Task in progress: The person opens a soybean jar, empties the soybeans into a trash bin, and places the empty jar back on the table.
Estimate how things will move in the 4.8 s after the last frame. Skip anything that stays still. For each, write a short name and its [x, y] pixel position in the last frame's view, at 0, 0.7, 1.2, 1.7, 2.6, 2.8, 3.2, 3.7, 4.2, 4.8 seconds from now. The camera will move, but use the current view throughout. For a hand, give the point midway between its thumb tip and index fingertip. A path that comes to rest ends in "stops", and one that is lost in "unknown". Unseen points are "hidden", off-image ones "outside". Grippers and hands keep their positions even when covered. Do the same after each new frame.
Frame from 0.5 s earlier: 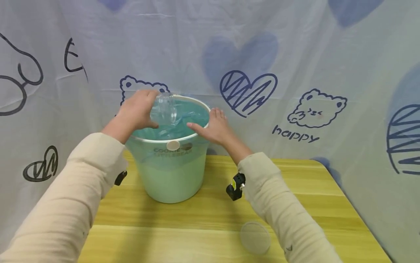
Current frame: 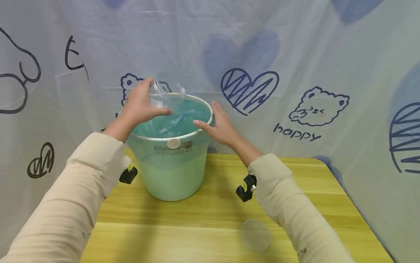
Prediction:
clear plastic jar: [167, 98] [176, 95] [196, 106] [213, 135] [208, 184] [207, 199] [205, 220] [209, 226] [212, 224] hidden
left hand: [164, 97] [178, 98] [197, 109] [212, 137] [208, 184] [206, 199] [205, 219] [208, 224] [211, 223] unknown
right hand: [204, 112] [214, 117] [222, 138] [231, 160] [246, 194] [246, 198] [247, 204] [251, 210] [254, 212] unknown

